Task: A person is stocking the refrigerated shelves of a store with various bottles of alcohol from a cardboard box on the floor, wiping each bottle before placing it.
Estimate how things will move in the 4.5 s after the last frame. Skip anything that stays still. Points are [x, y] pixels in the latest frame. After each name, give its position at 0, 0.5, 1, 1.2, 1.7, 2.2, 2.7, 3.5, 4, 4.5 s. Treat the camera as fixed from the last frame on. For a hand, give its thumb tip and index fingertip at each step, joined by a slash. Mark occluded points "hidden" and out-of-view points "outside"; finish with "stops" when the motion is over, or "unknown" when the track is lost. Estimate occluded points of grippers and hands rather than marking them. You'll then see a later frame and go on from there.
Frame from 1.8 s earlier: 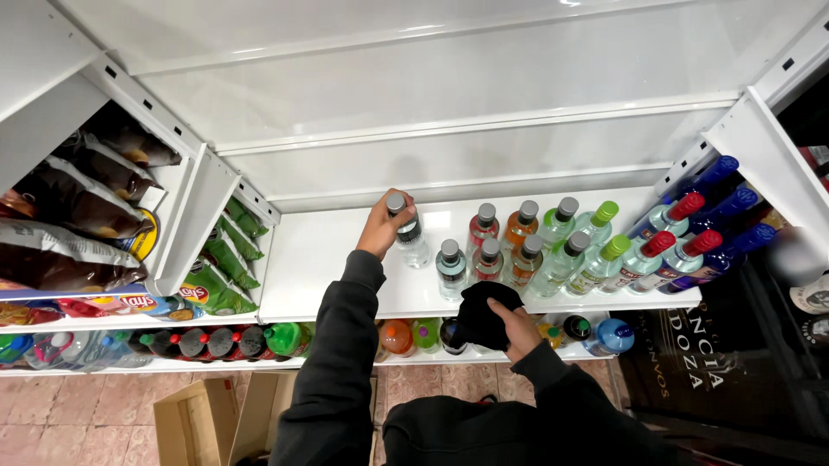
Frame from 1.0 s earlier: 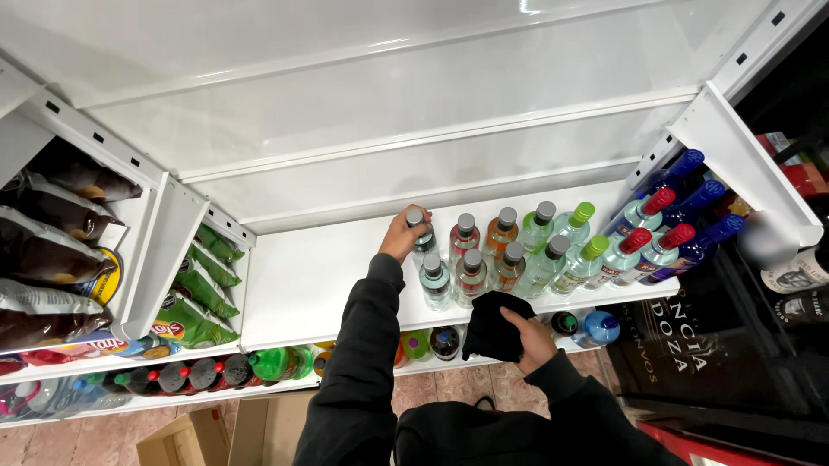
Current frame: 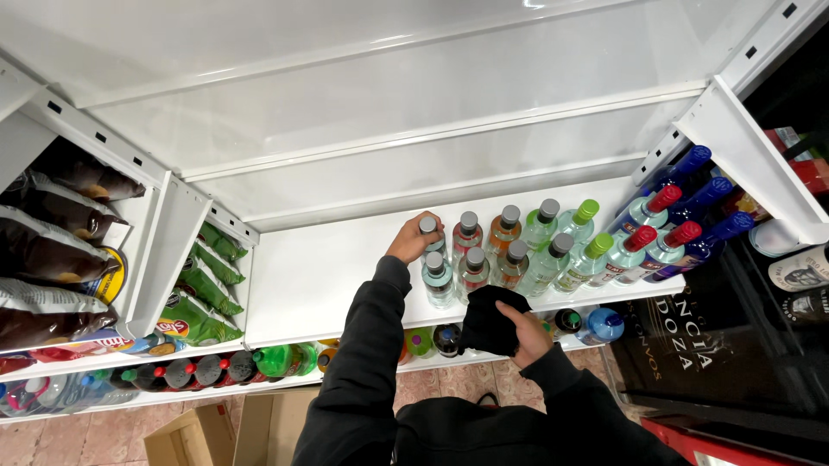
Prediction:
black cleaning cloth: [491, 321] [489, 321] [471, 308] [444, 323] [405, 353] [386, 395] [345, 448] outside outside outside
left hand: [443, 235]/[444, 227] [443, 239]/[445, 222] [394, 284]/[401, 278] [432, 327]/[434, 307] [381, 346]/[381, 339] [352, 387]/[363, 381] [314, 439]/[313, 415] outside outside outside
right hand: [491, 302]/[486, 298] [489, 302]/[483, 297] [490, 304]/[473, 293] [484, 295]/[447, 300] [417, 351]/[407, 332] [401, 372]/[380, 383] [351, 406]/[304, 431] outside outside outside

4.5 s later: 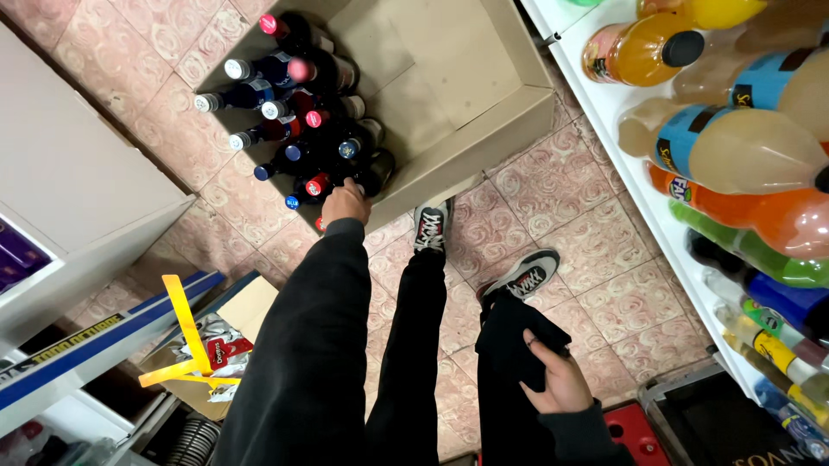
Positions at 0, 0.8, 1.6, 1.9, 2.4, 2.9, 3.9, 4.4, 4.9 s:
black cleaning cloth: [521, 339] [560, 341] outside outside hidden hidden hidden hidden hidden
green Gancia bottle with blue cap: [370, 175] [417, 166] hidden hidden hidden hidden hidden hidden hidden
left hand: [372, 199]/[351, 191] [421, 197]/[401, 194] unknown
right hand: [530, 341]/[524, 324] [568, 338]/[563, 313] outside outside unknown

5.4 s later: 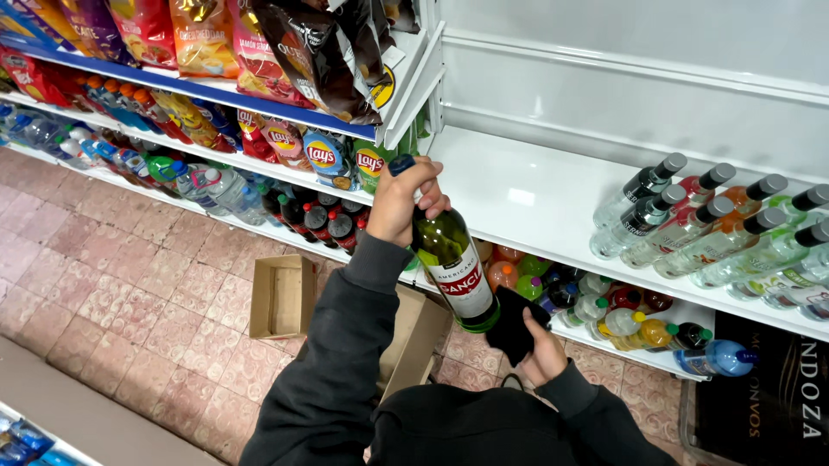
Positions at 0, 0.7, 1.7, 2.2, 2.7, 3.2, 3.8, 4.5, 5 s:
black cleaning cloth: [516, 325] [496, 310] [601, 269] [580, 276] [581, 285] [587, 282] [612, 267] stops
green Gancia bottle with blue cap: [449, 259] [502, 255] [584, 227] [588, 226] stops
left hand: [439, 166]/[418, 185] [544, 222]/[527, 210] [630, 199]/[625, 198] [629, 206]/[625, 204] [626, 205]/[620, 204] [631, 205]/[624, 204] [625, 221]/[611, 186] [622, 226]/[610, 190] [621, 229]/[609, 191]
right hand: [527, 315]/[522, 307] [519, 281]/[501, 285] [615, 243]/[601, 255] [593, 255]/[583, 266] [591, 267]/[582, 272] [599, 264]/[588, 266] [613, 240]/[613, 252] [611, 248]/[616, 263] [612, 248]/[616, 264]

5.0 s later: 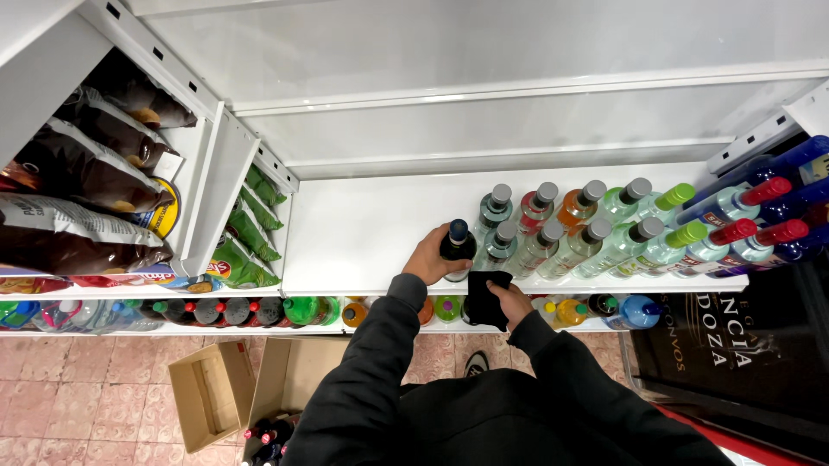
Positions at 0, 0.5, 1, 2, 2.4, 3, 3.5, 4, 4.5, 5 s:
black cleaning cloth: [486, 298] [486, 300] [450, 328] [352, 429] [344, 434] [368, 429] [364, 415] [385, 406] [390, 399] [396, 390]
green Gancia bottle with blue cap: hidden hidden hidden [316, 440] [316, 440] [316, 441] [311, 435] outside outside [295, 426]
left hand: [474, 265]/[457, 223] [473, 268]/[450, 218] [410, 353]/[396, 335] outside [314, 455]/[303, 455] [322, 439]/[318, 437] [319, 448]/[316, 440] outside outside/[264, 452] [285, 372]/[290, 377]
right hand: [478, 277]/[495, 282] [479, 280]/[489, 281] [434, 319]/[446, 314] [333, 420]/[358, 413] [330, 420]/[357, 414] [359, 416]/[375, 415] [357, 400]/[372, 399] [375, 403]/[395, 404] [350, 388]/[347, 396] [385, 362]/[390, 366]

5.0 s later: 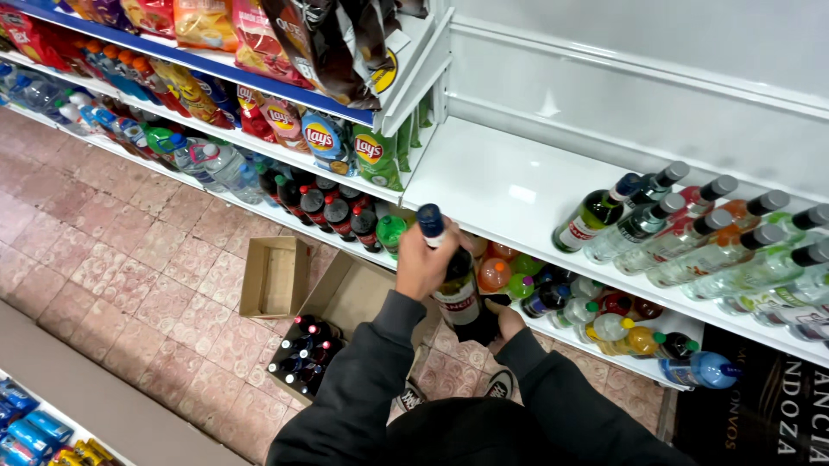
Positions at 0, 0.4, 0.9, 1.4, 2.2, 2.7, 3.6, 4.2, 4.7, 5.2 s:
black cleaning cloth: [479, 324] [489, 314] [512, 326] [513, 322] [516, 313] [560, 331] [598, 326] [593, 312] [647, 288] [572, 266]
green Gancia bottle with blue cap: [453, 278] [463, 257] [479, 293] [486, 304] [490, 288] [513, 282] [594, 299] [593, 268] [578, 279] [582, 308]
left hand: [467, 230]/[466, 236] [441, 197]/[451, 213] [471, 202]/[475, 220] [496, 208]/[491, 229] [489, 197]/[486, 212] [509, 190]/[507, 202] [624, 203]/[612, 223] [579, 290]/[607, 264] [582, 282]/[586, 259] [600, 310]/[603, 284]
right hand: [482, 294]/[478, 303] [504, 295]/[490, 297] [487, 281]/[481, 285] [513, 265]/[456, 284] [497, 333]/[504, 282] [551, 343]/[542, 297] [589, 318]/[559, 300] [580, 334]/[572, 297] [668, 289]/[671, 244] [563, 273]/[565, 252]

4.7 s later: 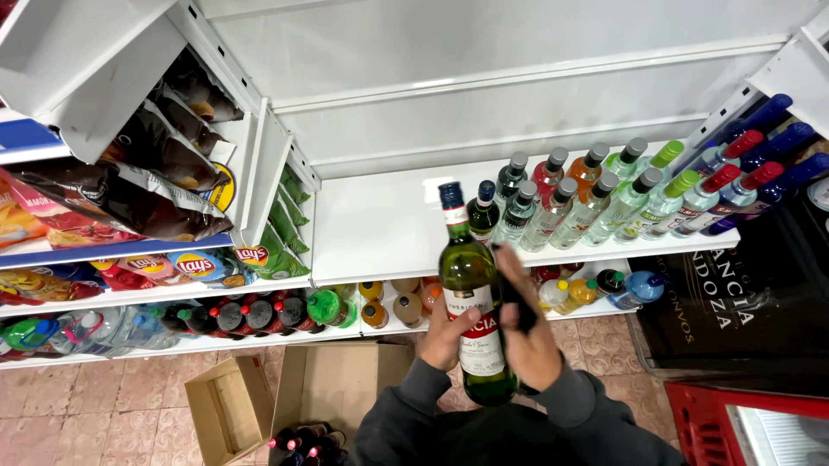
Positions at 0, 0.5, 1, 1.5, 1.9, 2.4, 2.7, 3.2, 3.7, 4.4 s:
black cleaning cloth: [516, 304] [463, 297] [482, 262] [522, 250] [506, 226] [474, 339] [469, 339] [457, 329] [498, 279] [523, 262]
green Gancia bottle with blue cap: [474, 304] [488, 331] [474, 310] [493, 318] [473, 303] [443, 267] [457, 288] [432, 282] [455, 225] [447, 207]
left hand: [476, 310]/[475, 280] [502, 327]/[495, 300] [488, 313]/[484, 293] [490, 329]/[500, 309] [490, 305]/[487, 292] [465, 300]/[440, 257] [463, 338]/[436, 239] [437, 241]/[426, 237] [456, 199]/[445, 195] [454, 184]/[447, 181]
right hand: [526, 304]/[520, 251] [458, 307]/[452, 287] [476, 293]/[456, 259] [514, 216]/[467, 235] [496, 223]/[496, 203] [481, 296]/[457, 307] [477, 288]/[454, 298] [461, 290]/[447, 298] [508, 264]/[500, 271] [511, 238]/[504, 240]

